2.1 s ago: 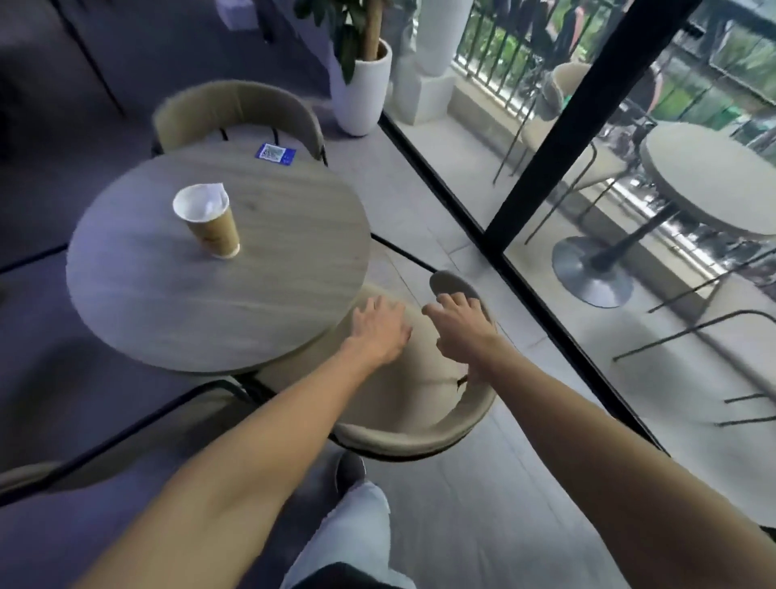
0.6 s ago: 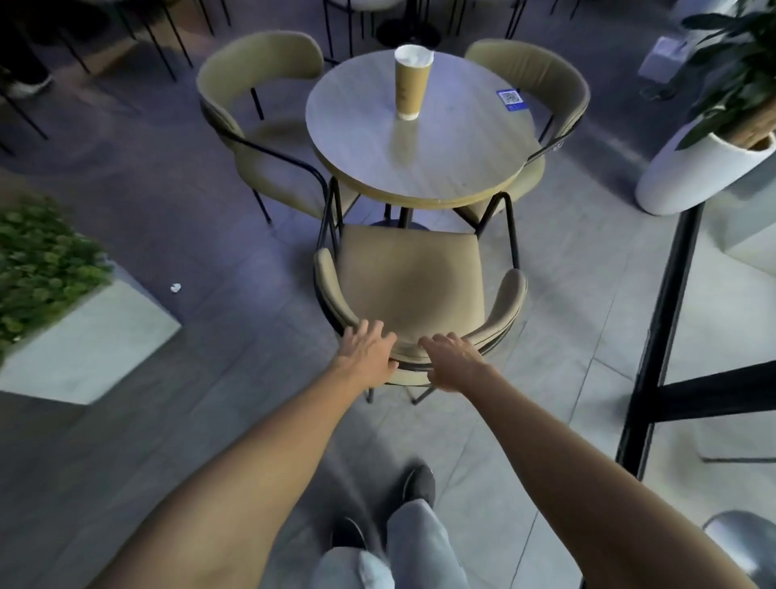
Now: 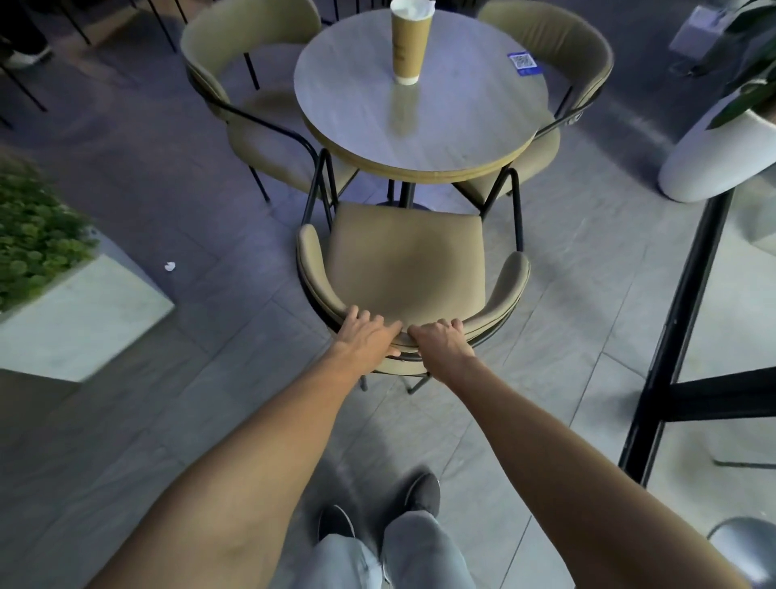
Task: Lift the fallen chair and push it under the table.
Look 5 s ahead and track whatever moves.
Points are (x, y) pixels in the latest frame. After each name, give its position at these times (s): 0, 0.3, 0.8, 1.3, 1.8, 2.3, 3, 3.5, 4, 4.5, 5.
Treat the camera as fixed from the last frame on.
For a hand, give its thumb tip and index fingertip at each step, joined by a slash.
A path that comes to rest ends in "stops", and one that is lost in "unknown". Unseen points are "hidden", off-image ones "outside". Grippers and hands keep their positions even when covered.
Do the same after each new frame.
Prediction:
beige padded chair with black frame: (409, 277) (411, 281) (414, 288) (414, 292) (415, 293) (414, 294) (483, 261) stops
left hand: (398, 345)/(389, 329) (408, 356)/(399, 336) (422, 368)/(411, 352) (410, 371)/(413, 355) (409, 371)/(415, 354) (410, 371)/(407, 355) (580, 256)/(573, 241) (695, 164)/(672, 152) (708, 34)/(687, 26) outside outside
right hand: (430, 338)/(418, 339) (441, 346)/(429, 346) (446, 354)/(445, 359) (454, 361)/(443, 361) (455, 366)/(444, 364) (449, 377)/(443, 368) (592, 274)/(569, 246) (706, 181)/(679, 156) (721, 50)/(699, 37) outside outside

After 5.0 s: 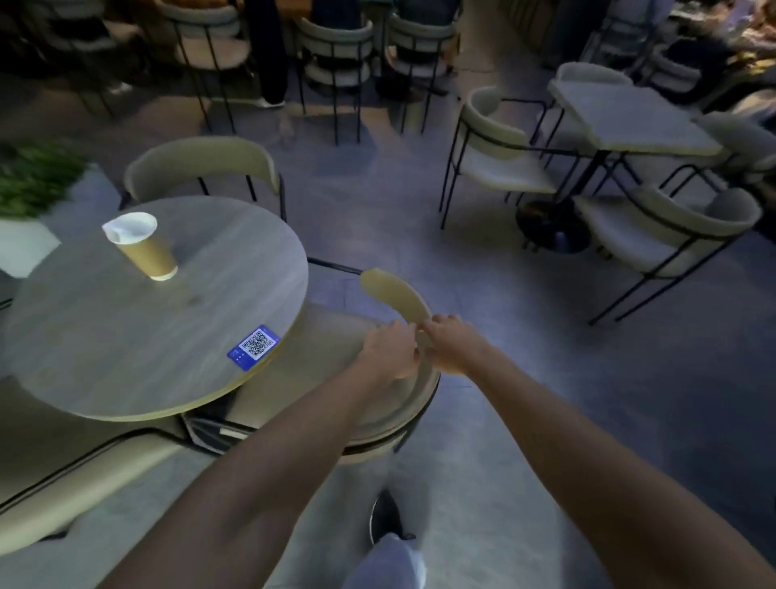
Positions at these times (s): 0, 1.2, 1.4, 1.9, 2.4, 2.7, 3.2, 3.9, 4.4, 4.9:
beige padded chair with black frame: (339, 370) (339, 370) (339, 370) (357, 368) (360, 371) (365, 376) (366, 382) (367, 384) (367, 384) (364, 371)
left hand: (416, 348)/(410, 329) (423, 368)/(408, 372) (433, 379)/(416, 385) (429, 397)/(415, 394) (435, 400)/(422, 396) (439, 410)/(427, 406) (447, 415)/(434, 411) (448, 418)/(435, 413) (453, 406)/(436, 410) (453, 286)/(433, 292)
right hand: (426, 350)/(417, 329) (434, 328)/(419, 330) (439, 333)/(423, 336) (441, 345)/(424, 353) (445, 360)/(434, 358) (450, 366)/(443, 364) (455, 364)/(447, 371) (456, 367)/(451, 373) (464, 376)/(447, 372) (456, 290)/(435, 283)

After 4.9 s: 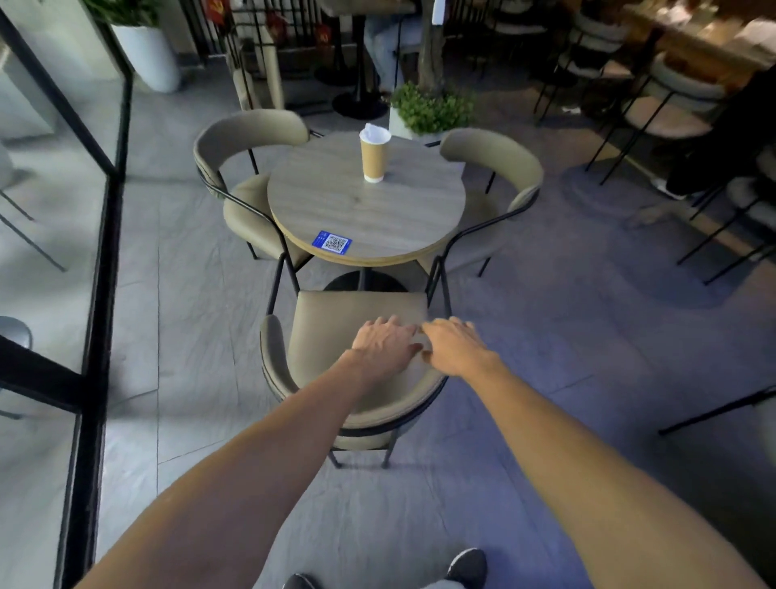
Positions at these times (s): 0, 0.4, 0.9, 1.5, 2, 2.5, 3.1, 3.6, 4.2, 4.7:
left hand: (420, 342)/(412, 331) (527, 297)/(509, 286) (563, 214)/(545, 206) (564, 147)/(546, 148) (528, 145)/(515, 148) (508, 138)/(498, 147) (534, 152)/(522, 165) (534, 169)/(519, 167) (534, 172)/(519, 169) (532, 166)/(521, 168)
right hand: (420, 349)/(423, 330) (529, 301)/(522, 281) (568, 219)/(559, 204) (577, 149)/(563, 145) (532, 132)/(518, 131) (506, 133)/(494, 137) (518, 144)/(509, 154) (516, 152)/(510, 157) stops

